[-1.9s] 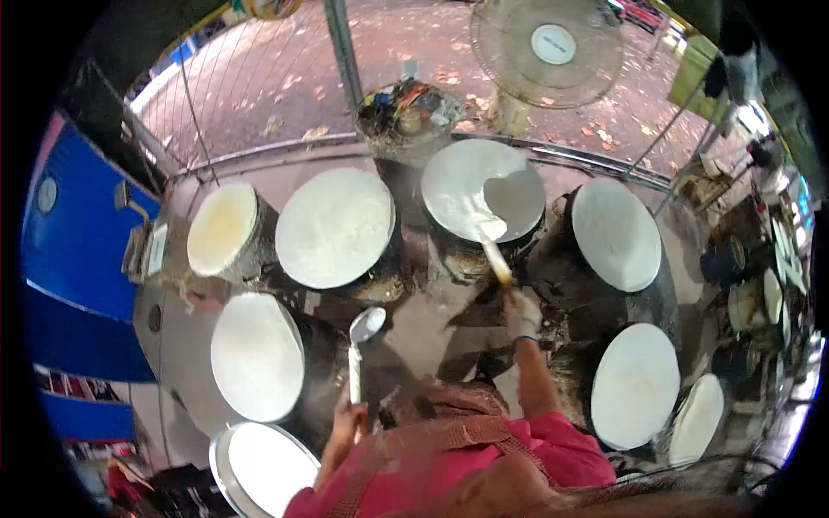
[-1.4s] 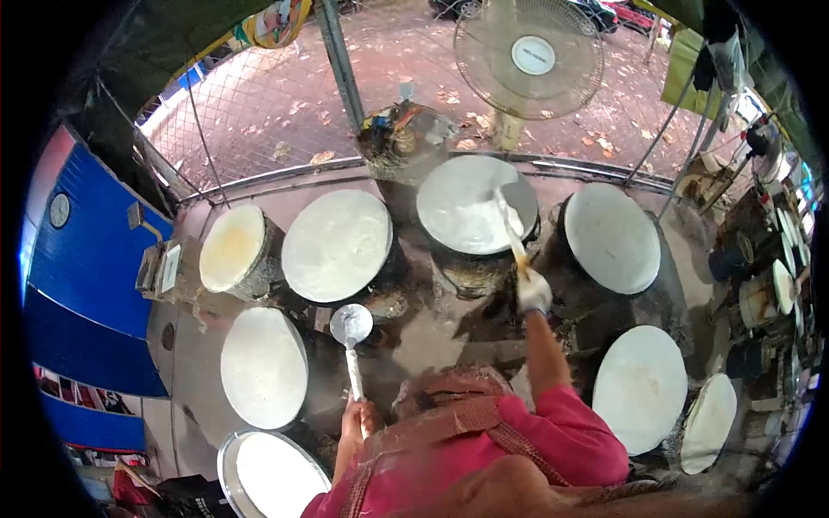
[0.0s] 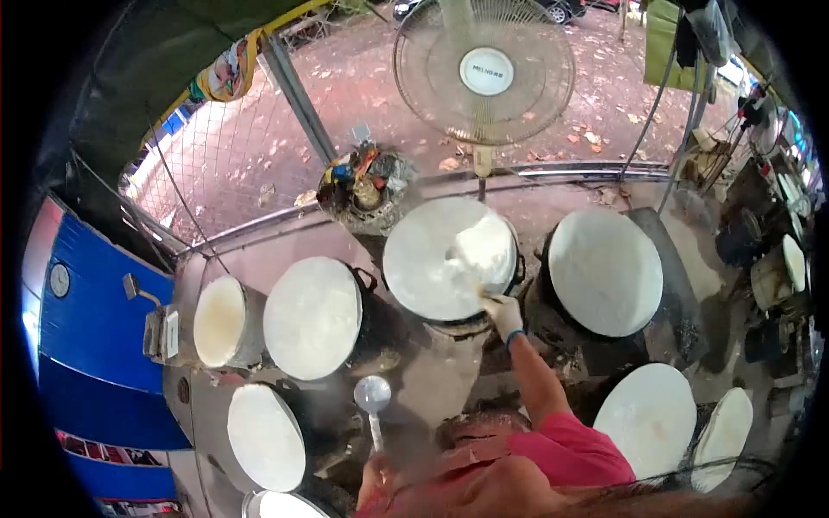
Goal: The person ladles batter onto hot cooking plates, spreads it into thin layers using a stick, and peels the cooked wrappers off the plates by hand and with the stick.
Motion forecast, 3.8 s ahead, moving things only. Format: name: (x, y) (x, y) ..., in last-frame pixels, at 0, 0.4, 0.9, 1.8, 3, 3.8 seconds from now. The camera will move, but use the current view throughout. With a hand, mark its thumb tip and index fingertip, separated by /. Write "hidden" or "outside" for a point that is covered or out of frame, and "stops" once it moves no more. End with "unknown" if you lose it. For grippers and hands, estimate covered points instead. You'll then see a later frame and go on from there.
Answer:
metal ladle: (374, 418) (354, 422) (356, 375) (398, 352) (581, 263) (502, 292)
flat wooden spreading stick: (469, 269) (457, 281) (499, 250) (459, 300) (612, 306) (605, 300)
left hand: (381, 453)/(382, 457) (360, 452)/(355, 461) (364, 405)/(357, 417) (390, 378)/(399, 376) (584, 273)/(577, 276) (479, 314)/(497, 312)
right hand: (484, 296)/(488, 297) (487, 331)/(486, 329) (525, 303)/(532, 303) (497, 379)/(502, 365) (603, 368)/(606, 367) (605, 356)/(607, 356)

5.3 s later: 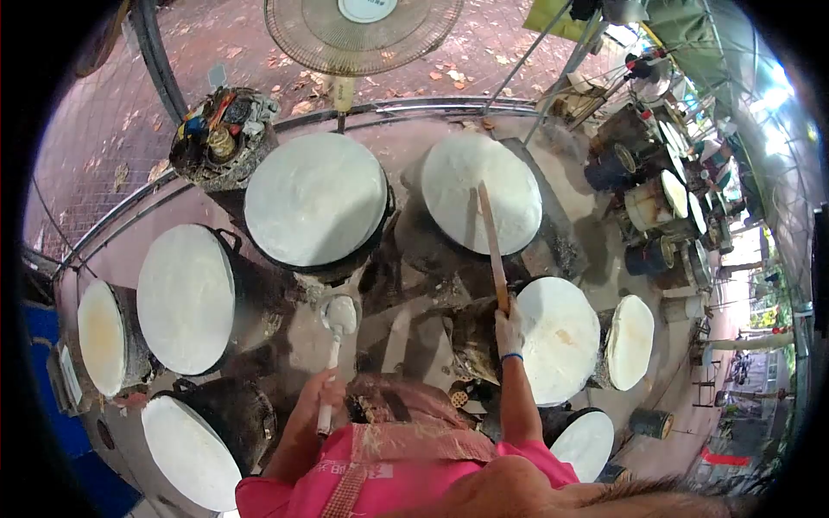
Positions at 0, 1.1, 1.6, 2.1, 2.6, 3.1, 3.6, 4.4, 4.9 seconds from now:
metal ladle: (335, 347) (343, 477) outside (334, 507) (430, 458) (427, 445) (427, 455) (393, 447) (443, 424)
flat wooden spreading stick: (494, 249) (395, 308) (260, 432) (447, 412) (552, 429) (574, 442) (502, 411) (683, 254) (651, 390)
thin round wrapper: (557, 339) (557, 339) (557, 339) (557, 339) (557, 339) (557, 339) (557, 339) (620, 281) (623, 340)
left hand: (331, 368)/(341, 366) (356, 488)/(366, 504) outside outside (413, 472)/(430, 471) (412, 459)/(419, 468) (415, 475)/(427, 467) (387, 465)/(399, 458) (436, 436)/(449, 430)
right hand: (499, 309)/(508, 295) (450, 353)/(445, 341) (321, 444)/(321, 432) (474, 450)/(476, 440) (551, 454)/(558, 451) (554, 483)/(563, 480) (548, 431)/(555, 420) (673, 301)/(674, 299) (634, 383)/(627, 383)

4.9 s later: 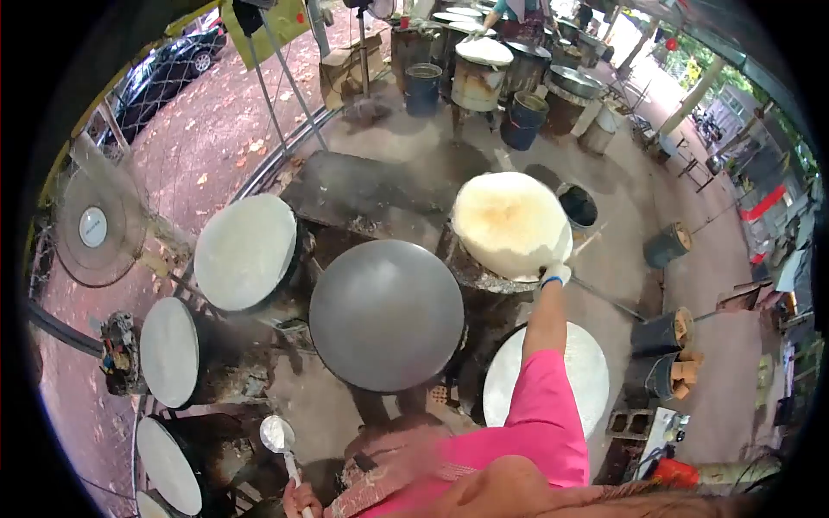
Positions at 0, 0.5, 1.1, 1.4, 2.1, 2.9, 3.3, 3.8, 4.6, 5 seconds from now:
metal ladle: (289, 460) (286, 485) outside outside hidden outside (321, 372) (356, 286) (281, 366) (286, 370)
flat wooden spreading stick: (584, 245) (560, 203) outside outside hidden outside (459, 380) (423, 328) (384, 339) (428, 330)
left hand: (290, 472)/(299, 463) (299, 506)/(304, 498) outside outside unknown
right hand: (555, 256)/(549, 263) (543, 236)/(549, 240) outside outside unknown

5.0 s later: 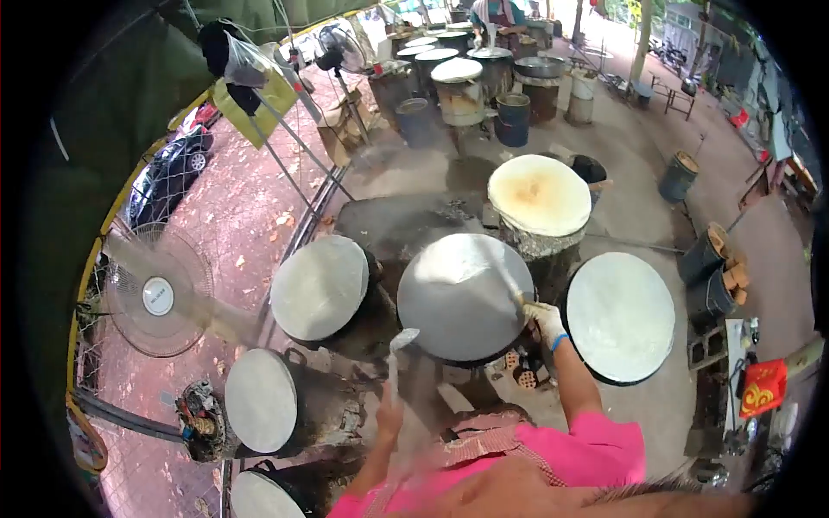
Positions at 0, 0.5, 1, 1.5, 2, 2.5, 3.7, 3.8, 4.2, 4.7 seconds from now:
metal ladle: (394, 363) (392, 388) (385, 416) (384, 432) (393, 453) (376, 462) (374, 463) (392, 455) (410, 441) (405, 456)
flat wooden spreading stick: (509, 278) (464, 287) (464, 307) (469, 301) (480, 307) (550, 342) (506, 340) (502, 322) (513, 294) (514, 264)
left hand: (399, 403)/(385, 379) (405, 430)/(388, 414) (411, 450)/(389, 438) (418, 458)/(395, 449) (426, 477)/(401, 470) (399, 492)/(381, 478) (384, 496)/(389, 506) (393, 488)/(396, 499) (412, 478)/(409, 489) (421, 484)/(418, 491)
right hand: (525, 308)/(520, 308) (507, 308)/(513, 314) (521, 306)/(523, 310) (523, 289)/(520, 290) (537, 295)/(529, 291) (606, 362)/(607, 367) (525, 378)/(528, 374) (519, 359)/(523, 357) (530, 341)/(534, 343) (525, 305)/(524, 305)

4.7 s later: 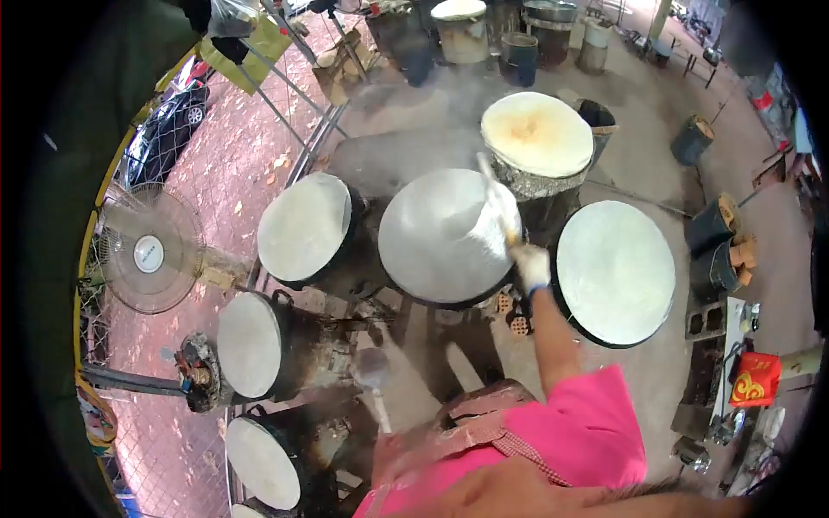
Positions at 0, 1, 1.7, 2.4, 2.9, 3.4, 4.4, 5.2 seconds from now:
metal ladle: (378, 401) (354, 343) (379, 335) (322, 394) (290, 388) (293, 385) (340, 329) (335, 410)
flat wooden spreading stick: (499, 203) (484, 225) (430, 295) (322, 284) (243, 288) (227, 261) (615, 100) (385, 326)
thin round wrapper: (304, 227) (304, 227) (304, 227) (304, 227) (304, 229) (298, 228) (536, 129) hidden
left hand: (393, 432)/(390, 440) (358, 365)/(353, 378) (384, 355)/(386, 360) (327, 401)/(328, 418) (292, 408)/(295, 417) (291, 399)/(296, 405) (343, 342)/(351, 346) (351, 423)/(359, 428)
right hand: (509, 248)/(509, 248) (519, 282)/(524, 280) (478, 351)/(482, 333) (347, 303)/(355, 294) (272, 283)/(273, 271) (266, 262)/(269, 254) (576, 135)/(576, 141) (364, 256)/(368, 252)

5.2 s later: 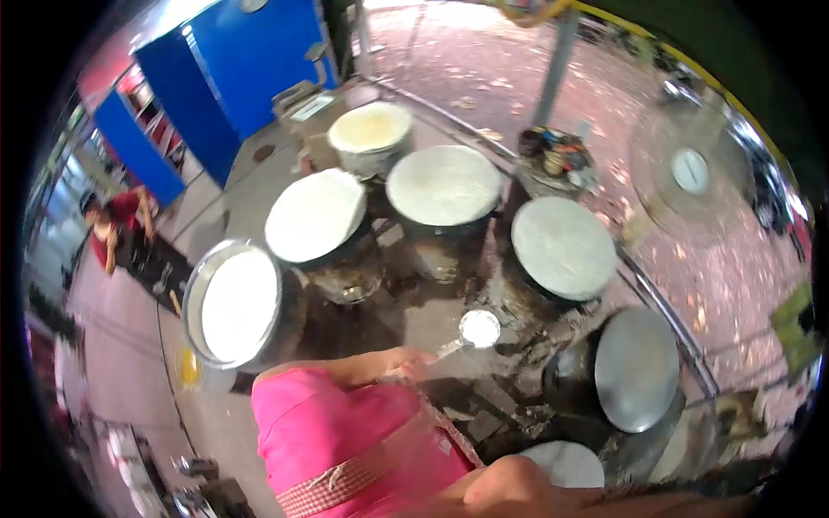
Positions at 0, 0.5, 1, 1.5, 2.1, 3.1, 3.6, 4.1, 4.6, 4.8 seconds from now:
metal ladle: (451, 347) (305, 293) (334, 290) (290, 348) (288, 326) (268, 281) (241, 339) (146, 279) (109, 247) (160, 288)
flat wooden spreading stick: (494, 443) (470, 246) (400, 214) (330, 263) (251, 96) (373, 99) (239, 290) (200, 262) (169, 228) (215, 280)
thin round wrapper: (315, 214) (315, 214) (315, 214) (311, 215) (280, 151) (365, 128) stops
left hand: (430, 354)/(420, 361) (301, 307)/(290, 315) (331, 306)/(323, 315) (297, 363)/(297, 374) (295, 337)/(300, 342) (272, 294)/(278, 293) (247, 341)/(248, 344) (151, 288)/(151, 292) (120, 275)/(119, 269) (158, 296)/(154, 304)
right hand: (569, 436)/(570, 438) (478, 297)/(491, 303) (436, 246)/(447, 237) (351, 218)/(343, 218) (293, 106)/(295, 105) (381, 122)/(387, 121) (252, 269)/(260, 263) (227, 265)/(234, 257) (198, 244)/(200, 239) (242, 284)/(249, 283)

